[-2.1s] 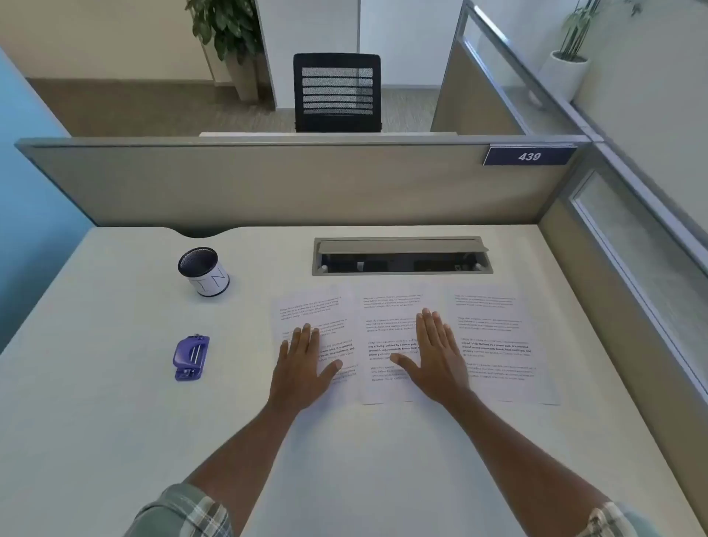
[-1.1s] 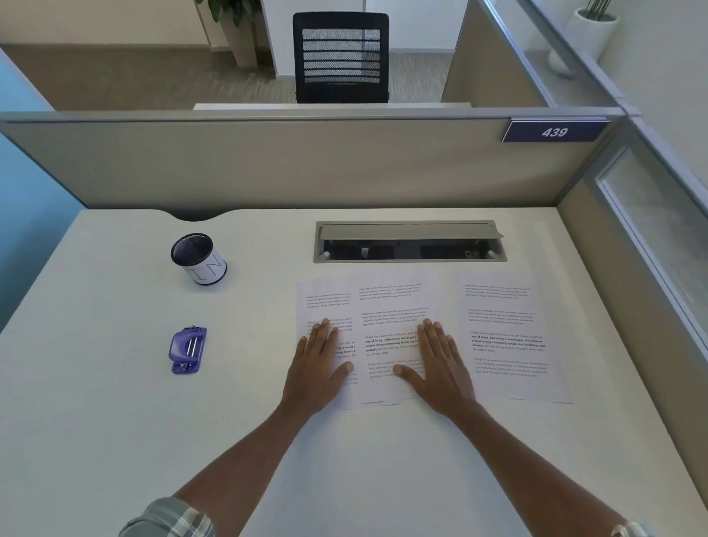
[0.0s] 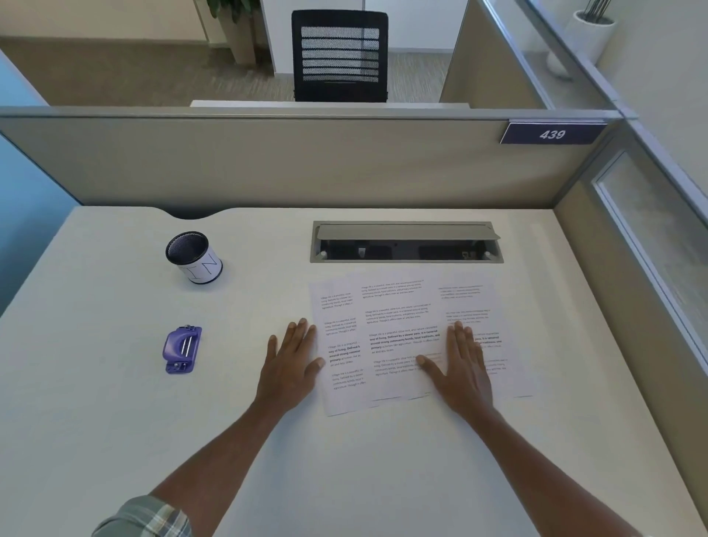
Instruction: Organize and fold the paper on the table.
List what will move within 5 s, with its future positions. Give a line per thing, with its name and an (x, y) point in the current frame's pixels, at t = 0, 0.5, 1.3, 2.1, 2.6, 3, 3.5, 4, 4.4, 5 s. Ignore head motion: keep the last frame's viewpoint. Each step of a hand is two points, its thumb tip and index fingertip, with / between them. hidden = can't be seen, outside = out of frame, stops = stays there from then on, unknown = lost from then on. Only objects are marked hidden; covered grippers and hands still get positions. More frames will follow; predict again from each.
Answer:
stack of printed paper sheets: (409, 339) (406, 339) (402, 338) (394, 336) (395, 337) (403, 339) (405, 339) (405, 335) (402, 337) (401, 339)
left hand: (317, 355)/(309, 324) (322, 357)/(308, 322) (327, 366)/(311, 325) (332, 371)/(315, 330) (356, 375)/(336, 334) (366, 377)/(348, 336) (369, 379)/(355, 339) (367, 380)/(381, 336) (371, 381)/(378, 353) (371, 384)/(374, 355)
right hand: (422, 357)/(456, 327) (431, 351)/(468, 324) (453, 361)/(491, 344) (426, 371)/(472, 348) (425, 373)/(466, 350) (433, 372)/(460, 347) (437, 409)/(447, 348) (431, 395)/(427, 362) (438, 399)/(451, 387) (442, 391)/(438, 385)

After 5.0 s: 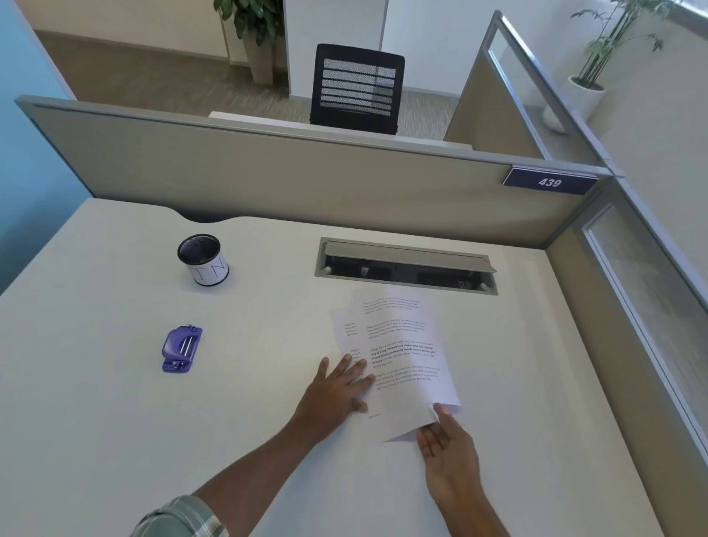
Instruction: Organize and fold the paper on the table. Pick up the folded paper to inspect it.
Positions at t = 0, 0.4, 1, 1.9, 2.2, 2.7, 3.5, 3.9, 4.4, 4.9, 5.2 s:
stack of printed paper sheets: (398, 358) (399, 360) (392, 363) (390, 362) (390, 361) (392, 361) (381, 358) (393, 359) (386, 330) (380, 315) (386, 301)
left hand: (366, 400)/(370, 372) (363, 405)/(367, 374) (356, 401)/(336, 348) (370, 413)/(362, 363) (369, 412)/(361, 363) (369, 414)/(362, 364) (368, 414)/(361, 363) (368, 412)/(361, 363) (346, 327)/(335, 315) (360, 307)/(356, 300) (366, 302)/(360, 292)
right hand: (436, 412)/(432, 406) (452, 396)/(463, 377) (414, 396)/(445, 384) (405, 391)/(449, 374) (413, 386)/(445, 372) (417, 390)/(434, 375) (394, 398)/(406, 363) (422, 361)/(415, 356) (416, 342)/(412, 328) (411, 330)/(416, 305) (416, 324)/(418, 304)

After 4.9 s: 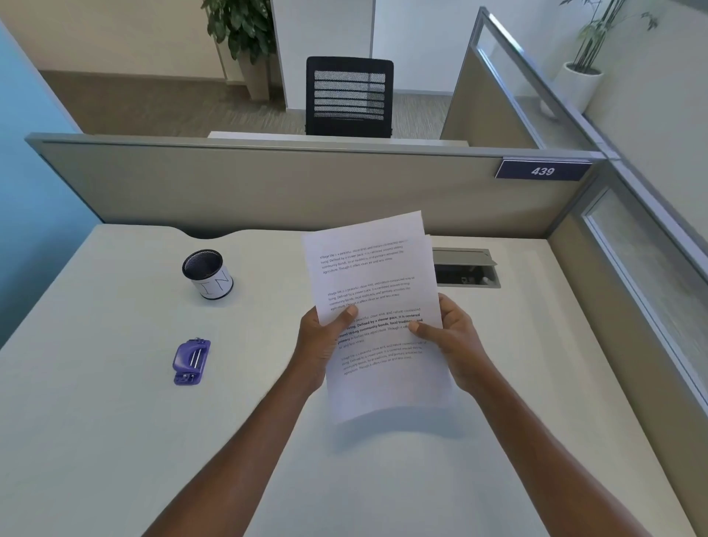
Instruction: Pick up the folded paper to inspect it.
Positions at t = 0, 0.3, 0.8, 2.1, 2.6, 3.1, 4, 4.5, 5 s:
stack of printed paper sheets: (378, 314) (383, 301) (383, 322) (379, 325) (344, 291) (357, 305) (373, 332) stops
left hand: (357, 309)/(354, 302) (362, 303)/(356, 294) (363, 306)/(353, 291) (358, 320)/(350, 307) (324, 301)/(317, 288) (305, 301)/(303, 293) (334, 331)/(330, 321) (332, 332)/(323, 322) (331, 334)/(322, 322)
right hand: (410, 327)/(413, 303) (414, 321)/(415, 301) (408, 320)/(410, 299) (402, 332)/(404, 316) (416, 340)/(413, 333) (409, 328)/(408, 315) (415, 348)/(416, 331) stops

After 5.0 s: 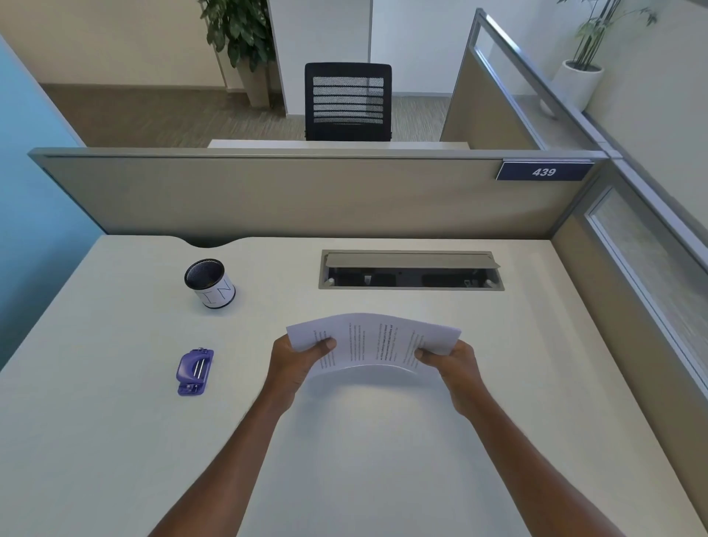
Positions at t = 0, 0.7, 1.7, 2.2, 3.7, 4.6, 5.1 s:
stack of printed paper sheets: (373, 342) (358, 322) (380, 317) (374, 316) (371, 328) (338, 309) (336, 306)
left hand: (333, 342)/(324, 330) (317, 337)/(311, 322) (327, 333)/(327, 323) (356, 325)/(352, 320) (350, 340)/(339, 332) (333, 324)/(323, 317) (336, 330)/(320, 314)
right hand: (416, 357)/(416, 338) (425, 351)/(423, 340) (401, 342)/(400, 317) (392, 330)/(391, 315) (382, 346)/(386, 329) (391, 346)/(389, 331) (374, 339)/(382, 322)

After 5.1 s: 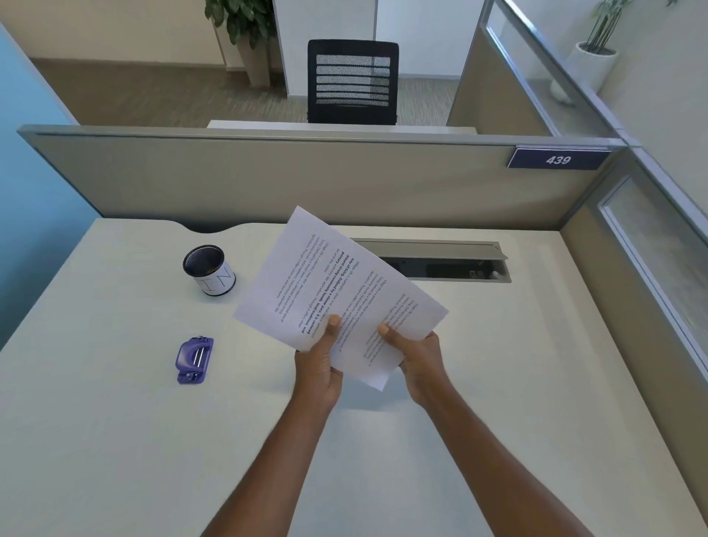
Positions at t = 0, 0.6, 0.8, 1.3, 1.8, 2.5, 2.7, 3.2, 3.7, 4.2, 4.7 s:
stack of printed paper sheets: (340, 297) (379, 297) (377, 310) (372, 330) (371, 332) (368, 329) (370, 329) (369, 331) (355, 305) (370, 314) (384, 342)
left hand: (340, 321)/(323, 304) (318, 304)/(317, 292) (333, 310)/(326, 299) (338, 330)/(330, 320) (335, 337)/(327, 324) (329, 338)/(322, 325) (331, 337)/(323, 325) (327, 332)/(319, 322) (321, 328)/(315, 319) (330, 341)/(324, 330) (350, 348)/(352, 343)
right hand: (379, 331)/(388, 314) (421, 322)/(428, 305) (417, 325)/(422, 306) (409, 337)/(414, 324) (409, 343)/(412, 328) (406, 343)/(408, 328) (407, 343)/(410, 327) (415, 342)/(416, 328) (419, 334)/(417, 324) (397, 340)/(397, 324) (415, 350)/(410, 335)

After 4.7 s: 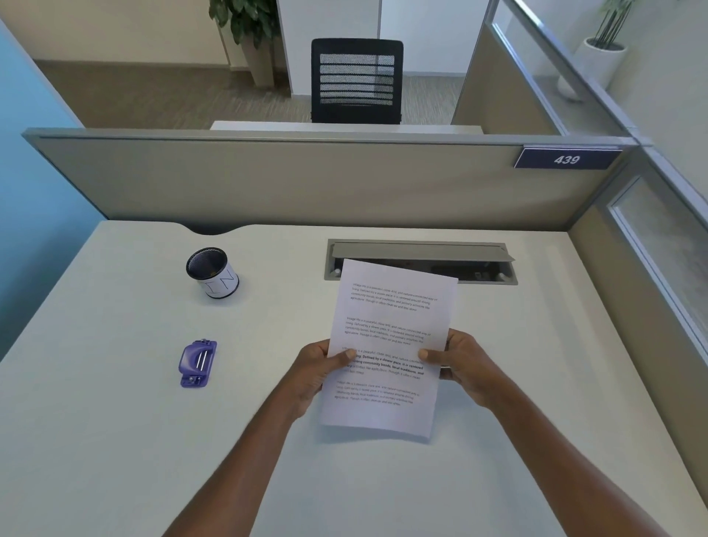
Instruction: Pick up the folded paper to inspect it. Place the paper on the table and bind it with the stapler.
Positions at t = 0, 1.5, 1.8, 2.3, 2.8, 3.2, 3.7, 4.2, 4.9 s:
stack of printed paper sheets: (388, 347) (383, 359) (384, 359) (385, 359) (416, 362) (432, 365) (423, 367) (416, 365) (407, 368)
purple hole punch: (197, 363) (197, 363) (197, 363) (220, 358) (319, 353) (355, 359) stops
left hand: (353, 352)/(356, 347) (182, 352)/(181, 346) (187, 358)/(188, 355) (214, 353)/(214, 351) (312, 348)/(312, 347) (350, 353)/(348, 351) stops
right hand: (419, 355)/(415, 340) (423, 357)/(421, 353) (424, 357)/(422, 354) (426, 359)/(424, 354) (458, 362)/(455, 357) (473, 369)/(471, 364) (463, 369)/(462, 366) (455, 367)/(453, 364) (452, 358)/(448, 358)

